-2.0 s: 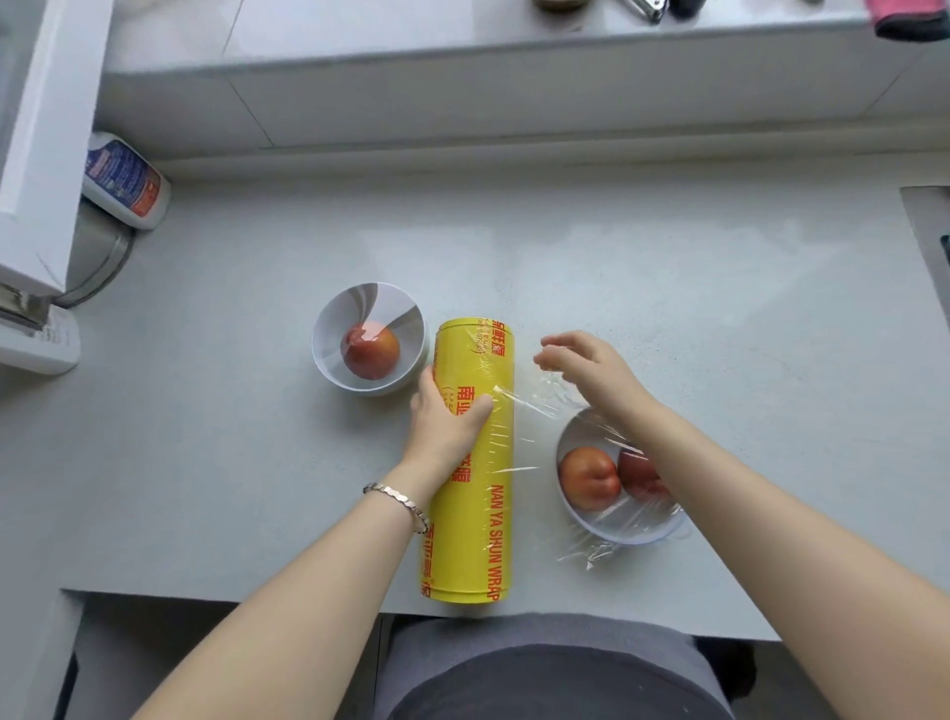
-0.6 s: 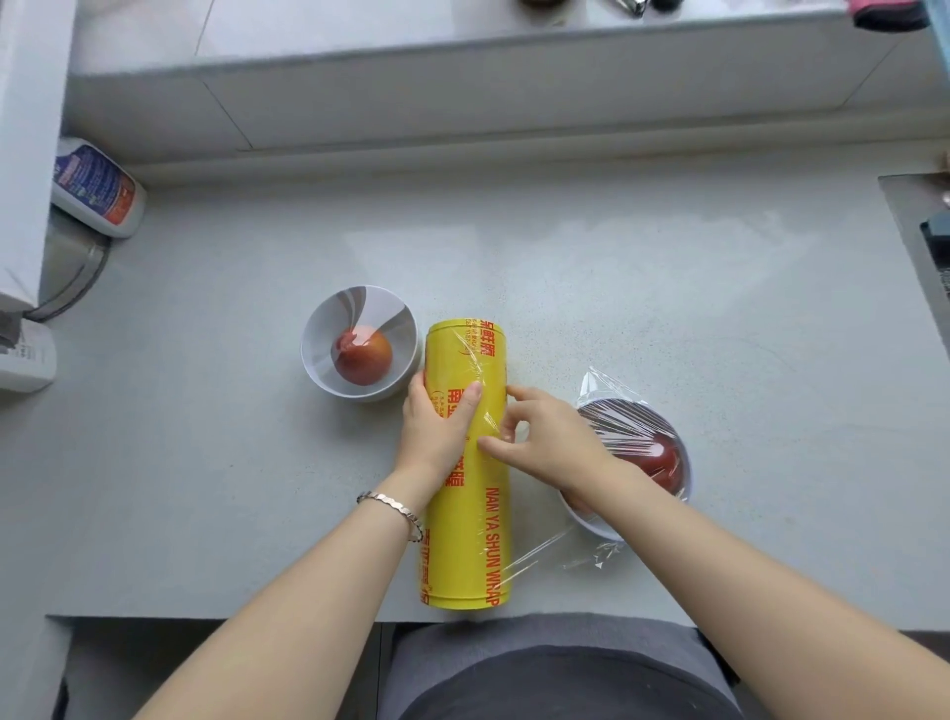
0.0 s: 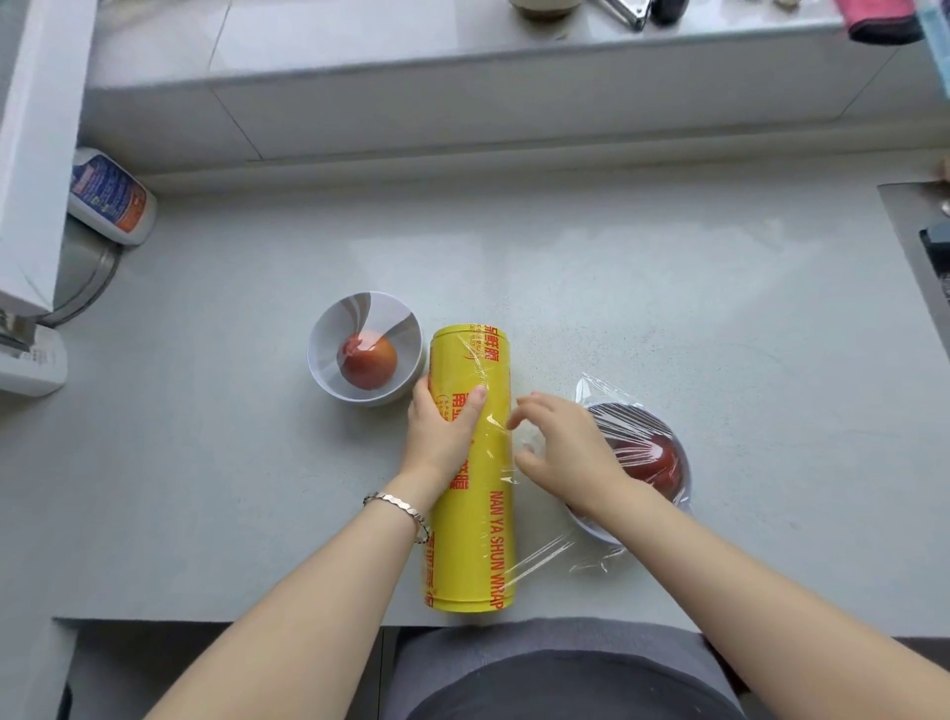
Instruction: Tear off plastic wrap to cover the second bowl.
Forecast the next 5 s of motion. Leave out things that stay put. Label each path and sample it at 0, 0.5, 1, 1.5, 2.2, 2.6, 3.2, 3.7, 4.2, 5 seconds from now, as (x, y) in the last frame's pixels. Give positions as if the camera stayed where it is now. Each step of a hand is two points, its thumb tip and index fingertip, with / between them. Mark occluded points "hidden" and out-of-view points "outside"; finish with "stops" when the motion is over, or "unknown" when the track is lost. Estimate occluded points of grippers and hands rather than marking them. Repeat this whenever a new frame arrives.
yellow plastic wrap roll: (471, 468) (468, 469) (468, 467) (467, 466) (465, 466) (468, 467) (464, 467) (464, 470) (440, 443) (456, 472)
clear plastic wrap sheet: (615, 459) (612, 463) (620, 465) (611, 468) (609, 473) (609, 476) (609, 478) (612, 476) (589, 512) (589, 512)
left hand: (487, 383)/(437, 369) (483, 385)/(435, 371) (480, 384)/(435, 372) (484, 381)/(436, 370) (475, 383)/(432, 371) (483, 382)/(434, 371) (476, 382)/(435, 373) (479, 388)/(437, 376) (466, 356)/(395, 341) (508, 425)/(420, 328)
right hand: (517, 446)/(510, 440) (484, 477)/(501, 485) (533, 469)/(522, 460) (492, 508)/(503, 523) (486, 536)/(496, 537) (528, 532)/(531, 552) (476, 571)/(498, 571) (538, 575)/(540, 585) (484, 482)/(521, 379) (446, 315)/(451, 328)

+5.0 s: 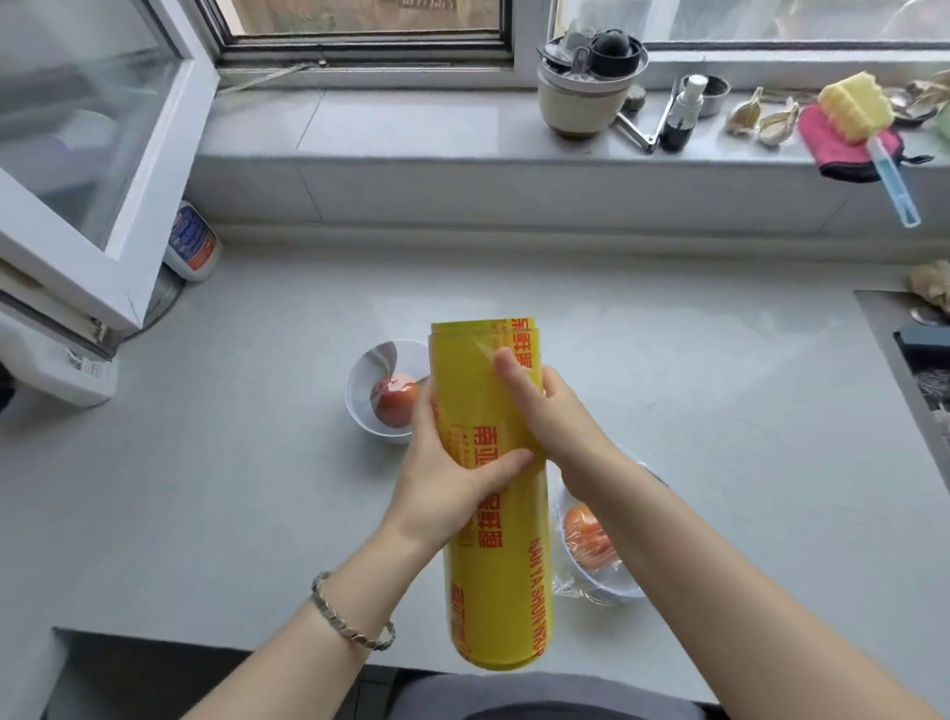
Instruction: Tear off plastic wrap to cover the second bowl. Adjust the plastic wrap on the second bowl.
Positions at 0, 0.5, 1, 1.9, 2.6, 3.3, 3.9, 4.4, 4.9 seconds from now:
yellow plastic wrap roll: (493, 487) (292, 248) (312, 254) stops
white bowl with two nectarines: (612, 537) (612, 537) (612, 537) (620, 525) (537, 514) (533, 507) stops
clear plastic wrap sheet: (600, 543) (600, 543) (600, 543) (627, 510) (554, 492) (555, 485) (546, 472) (539, 468) (530, 467)
left hand: (534, 457)/(461, 367) (345, 239)/(205, 197) (355, 246)/(257, 216) (580, 520)/(570, 534) (487, 440)/(490, 453) (494, 429)/(502, 438) (480, 431)/(482, 448) (487, 439)/(484, 456) (454, 426)/(461, 434)
right hand: (496, 353)/(487, 370) (507, 436)/(495, 437) (522, 449)/(512, 451) (660, 471)/(662, 469) (580, 449)/(583, 451) (530, 447)/(544, 449) (568, 410)/(575, 421) (525, 439)/(554, 450) (528, 414)/(541, 424)

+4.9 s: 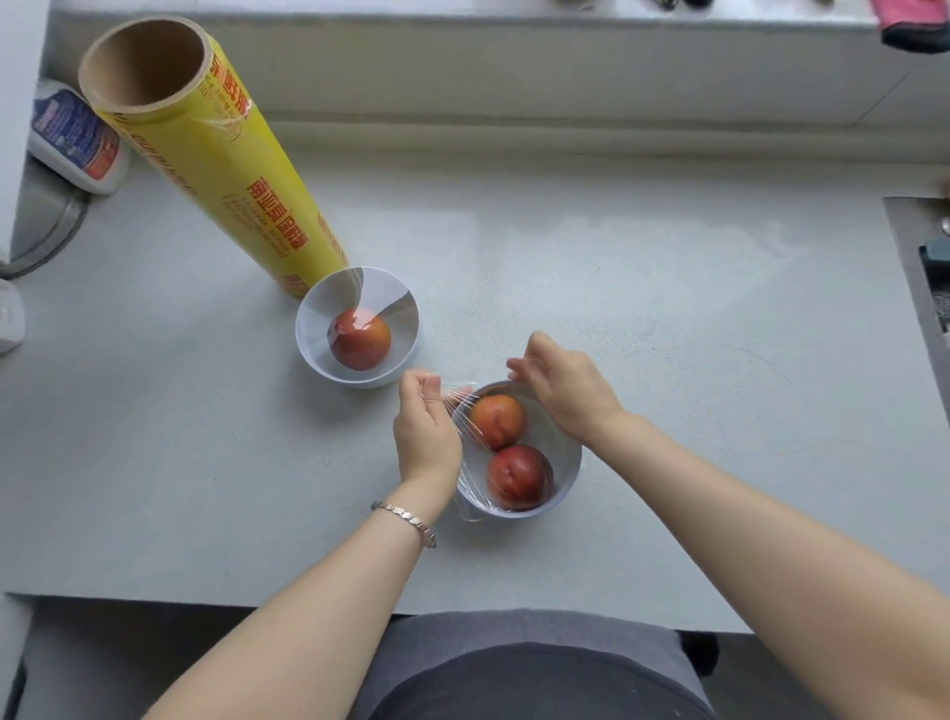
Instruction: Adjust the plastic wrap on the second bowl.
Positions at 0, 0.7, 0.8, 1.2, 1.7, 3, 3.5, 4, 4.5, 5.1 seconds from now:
white bowl with two nectarines: (515, 450) (513, 453) (512, 455) (517, 453) (518, 452) (510, 443) (511, 441) (496, 443) stops
clear plastic wrap sheet: (512, 444) (512, 449) (513, 450) (530, 444) (540, 437) (532, 441) (528, 438) (514, 437) stops
left hand: (426, 373)/(434, 383) (449, 400)/(441, 411) (436, 416)/(431, 421) (569, 500)/(498, 371) (566, 510)/(505, 374) (537, 518)/(536, 376) (551, 510)/(523, 371) (528, 511)/(473, 374) (518, 514)/(496, 370) (514, 515)/(500, 371)
right hand: (512, 357)/(526, 368) (512, 377)/(560, 382) (517, 378)/(545, 389) (543, 384)/(553, 404) (580, 364)/(581, 377) (594, 391)/(586, 408) (582, 389)/(584, 404) (552, 394)/(539, 415) (563, 367)/(562, 379) (579, 378)/(576, 389)

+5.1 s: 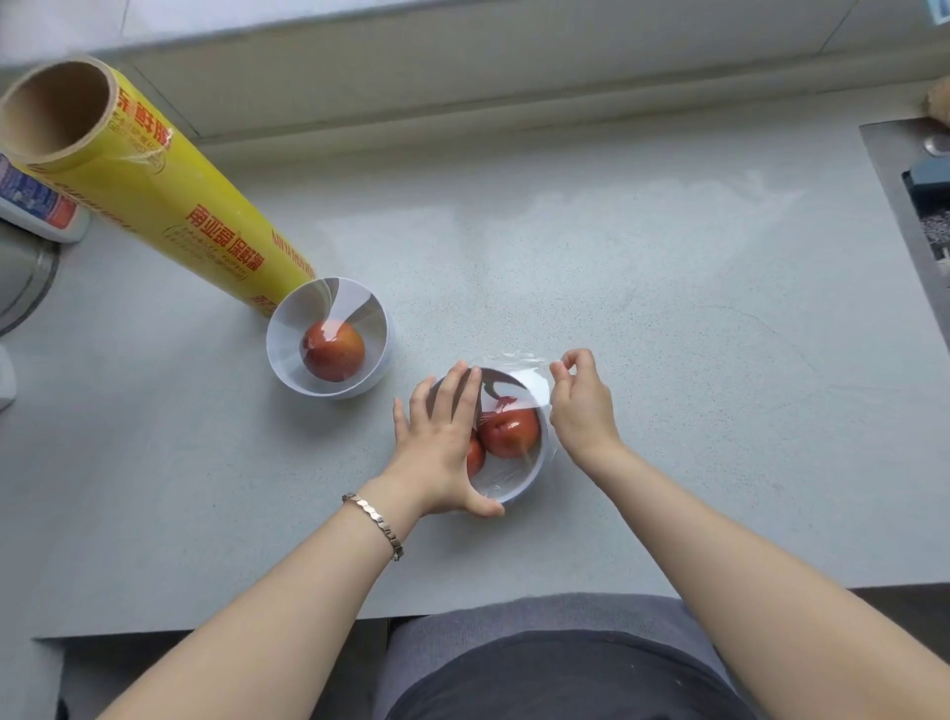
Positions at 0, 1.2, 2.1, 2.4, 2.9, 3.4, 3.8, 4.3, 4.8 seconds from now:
white bowl with two nectarines: (481, 436) (481, 443) (480, 437) (487, 434) (479, 426) (476, 423) (482, 426) (484, 429) (500, 471)
clear plastic wrap sheet: (493, 426) (490, 439) (489, 432) (499, 428) (484, 422) (487, 419) (495, 419) (488, 426) (505, 467)
left hand: (504, 506)/(472, 364) (509, 516)/(474, 365) (535, 490)/(456, 362) (535, 491)/(458, 361) (540, 456)/(425, 371) (524, 490)/(488, 357) (527, 494)/(485, 359) (433, 367)/(419, 380) (432, 425)/(448, 438)
right hand: (554, 360)/(553, 371) (543, 385)/(549, 400) (552, 370)/(550, 383) (576, 364)/(572, 385) (570, 379)/(545, 421) (560, 386)/(547, 407) (584, 376)/(577, 387) (561, 387)/(545, 422) (551, 443)/(551, 421)

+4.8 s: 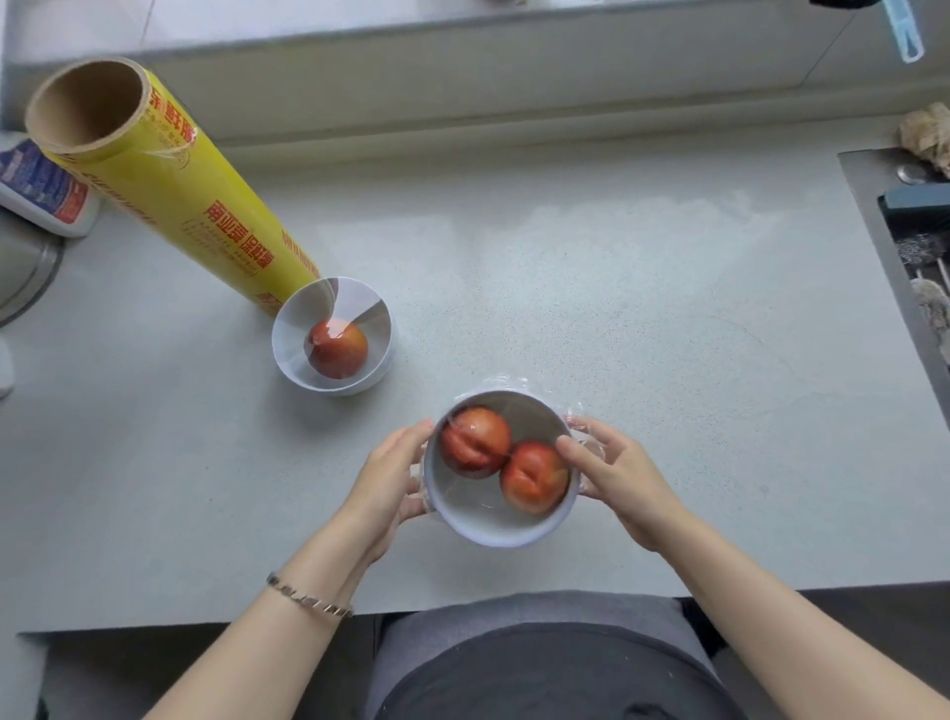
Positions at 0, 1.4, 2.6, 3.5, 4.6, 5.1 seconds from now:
white bowl with two nectarines: (500, 466) (490, 555) (516, 535) (499, 517) (500, 544) (502, 541)
clear plastic wrap sheet: (505, 463) (501, 550) (522, 535) (502, 517) (507, 538) (510, 537)
left hand: (435, 420)/(450, 434) (506, 538)/(471, 471) (514, 535)/(518, 465) (469, 454)/(473, 427) (512, 518)/(492, 464) (526, 524)/(499, 466)
right hand: (550, 440)/(550, 420) (513, 486)/(530, 495) (525, 477)/(523, 489) (542, 528)/(499, 448) (527, 430)/(532, 461) (505, 441)/(546, 497)

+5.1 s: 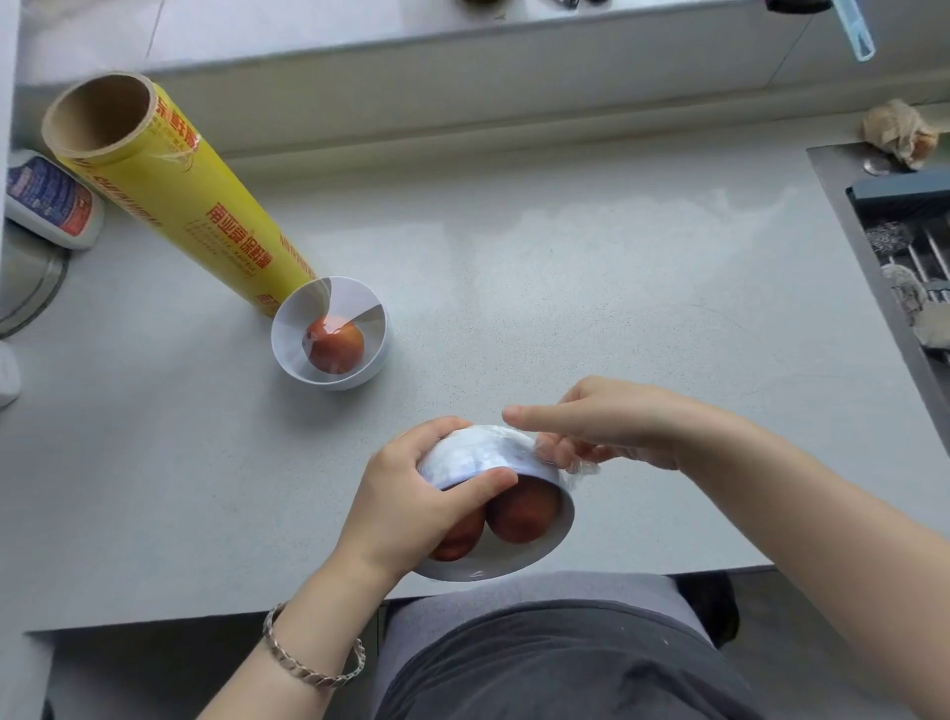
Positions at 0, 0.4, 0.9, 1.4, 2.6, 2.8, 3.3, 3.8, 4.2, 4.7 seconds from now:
clear plastic wrap sheet: (499, 499) (500, 499) (508, 501) (483, 494) (496, 488) (498, 493) (494, 507) (500, 511) (493, 508) (479, 493)
left hand: (513, 483)/(488, 435) (519, 492)/(491, 434) (518, 499)/(496, 439) (484, 456)/(469, 412) (494, 451)/(480, 413) (493, 471)/(479, 425) (490, 485)/(479, 439) (486, 489)/(482, 441) (490, 505)/(491, 433) (469, 482)/(456, 420)
right hand: (492, 412)/(532, 461) (497, 406)/(504, 437) (505, 420)/(524, 424) (465, 455)/(446, 408) (500, 391)/(502, 409) (514, 377)/(527, 403) (533, 414)/(556, 446) (531, 399)/(523, 409) (493, 436)/(499, 447) (503, 468)/(494, 423)

